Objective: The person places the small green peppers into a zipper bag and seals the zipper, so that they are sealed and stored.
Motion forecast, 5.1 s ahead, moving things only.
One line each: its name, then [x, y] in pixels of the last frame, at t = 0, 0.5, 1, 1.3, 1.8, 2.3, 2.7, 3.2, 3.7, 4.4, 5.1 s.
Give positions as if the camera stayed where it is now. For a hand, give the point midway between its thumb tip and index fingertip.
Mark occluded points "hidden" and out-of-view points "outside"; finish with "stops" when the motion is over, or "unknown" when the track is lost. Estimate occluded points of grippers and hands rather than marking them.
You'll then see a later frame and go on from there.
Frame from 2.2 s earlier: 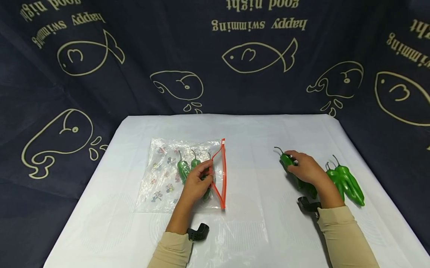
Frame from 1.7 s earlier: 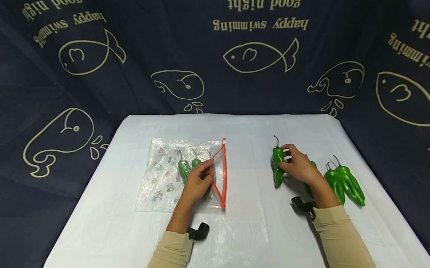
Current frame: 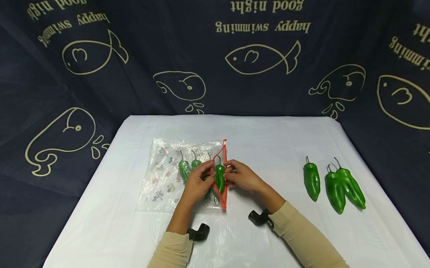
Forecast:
small green pepper: [185, 172] [180, 176] stops
small green pepper: [196, 165] [190, 169] stops
small green pepper: [208, 187] [200, 166] stops
small green pepper: [220, 179] [214, 178] [209, 178] stops
small green pepper: [312, 181] [312, 181] [312, 181] [312, 181] [312, 181] [312, 181] [312, 181] [312, 181] [310, 182] [297, 176] [264, 167]
right hand: [223, 170] [222, 170] [224, 170] [235, 166] [261, 161] [298, 156] [310, 159] [315, 163] [312, 169] [298, 163] [267, 156]

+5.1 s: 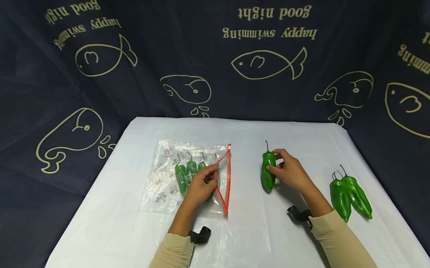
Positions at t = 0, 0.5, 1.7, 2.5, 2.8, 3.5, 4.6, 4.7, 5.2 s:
small green pepper: [212, 180] [212, 180] [212, 180] [209, 169] stops
small green pepper: [268, 171] [246, 170] [226, 182] [221, 178] stops
right hand: [271, 160] [247, 160] [227, 172] [225, 171] [227, 171] [262, 167] [328, 171] [333, 174] [341, 181]

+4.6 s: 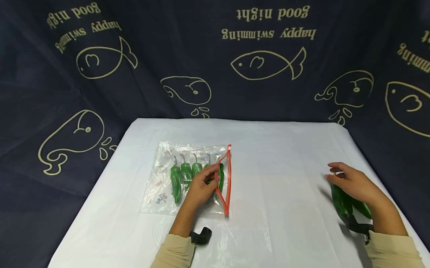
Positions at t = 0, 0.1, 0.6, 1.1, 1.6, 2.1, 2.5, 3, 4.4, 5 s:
small green pepper: [197, 170] [197, 170] [197, 170] [197, 170] [197, 170] [197, 170] [197, 170] [197, 170] [190, 173] [189, 175]
small green pepper: [208, 169] [208, 169] [208, 169] [208, 169] [208, 169] [208, 169] [208, 169] [208, 169] [200, 168] [199, 169]
small green pepper: [221, 178] [221, 178] [221, 178] [221, 178] [221, 178] [221, 178] [221, 178] [221, 178] [210, 166] [209, 165]
small green pepper: [341, 202] [341, 202] [341, 200] [338, 202] [325, 192] [305, 184] [285, 180] [251, 179] [222, 177] [221, 177]
right hand: [328, 171] [334, 174] [342, 181] [337, 186] [321, 180] [301, 171] [283, 169] [252, 167] [225, 172] [240, 170]

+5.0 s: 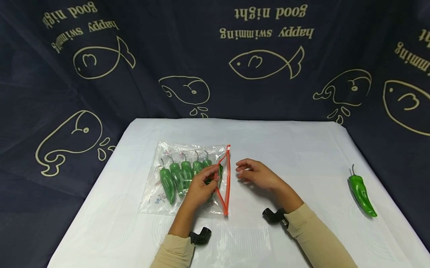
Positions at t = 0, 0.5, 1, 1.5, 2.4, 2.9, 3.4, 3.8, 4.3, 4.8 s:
small green pepper: [361, 195] [361, 195] [361, 195] [361, 195] [362, 193] [354, 186] [335, 176] [320, 171] [297, 168] [275, 170]
right hand: [239, 170] [285, 166] [333, 166] [368, 173] [364, 184] [351, 178] [337, 169] [322, 163] [298, 159] [275, 159]

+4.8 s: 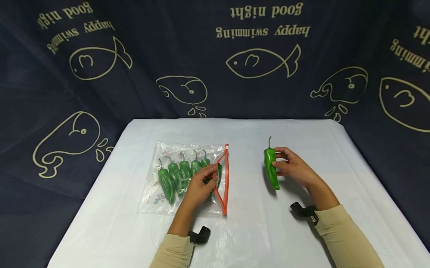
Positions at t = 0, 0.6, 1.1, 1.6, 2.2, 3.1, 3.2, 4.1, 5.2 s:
small green pepper: [175, 179] [175, 179] [175, 179] [167, 178] [169, 172] [169, 172] [169, 172] hidden hidden
small green pepper: [185, 175] [185, 175] [185, 175] [176, 176] [180, 169] [180, 169] [180, 169] hidden hidden
small green pepper: [196, 168] [196, 168] [196, 168] [186, 175] [191, 167] [191, 167] [191, 167] [190, 182] hidden
small green pepper: [206, 165] [206, 165] [206, 165] [195, 167] [196, 165] [196, 165] [196, 165] [195, 177] [195, 176]
small green pepper: [218, 176] [218, 176] [218, 176] [206, 167] [206, 166] [206, 166] [206, 166] [204, 178] [204, 177]
small green pepper: [271, 168] [235, 179] [224, 184] [218, 179] stops
left hand: [217, 174] [217, 175] [218, 174] [220, 174] [219, 172] [235, 187] [232, 174] [227, 146] [224, 145]
right hand: [273, 158] [238, 168] [226, 173] [222, 172] [238, 160] [232, 152] [230, 152] [226, 150] [225, 159]

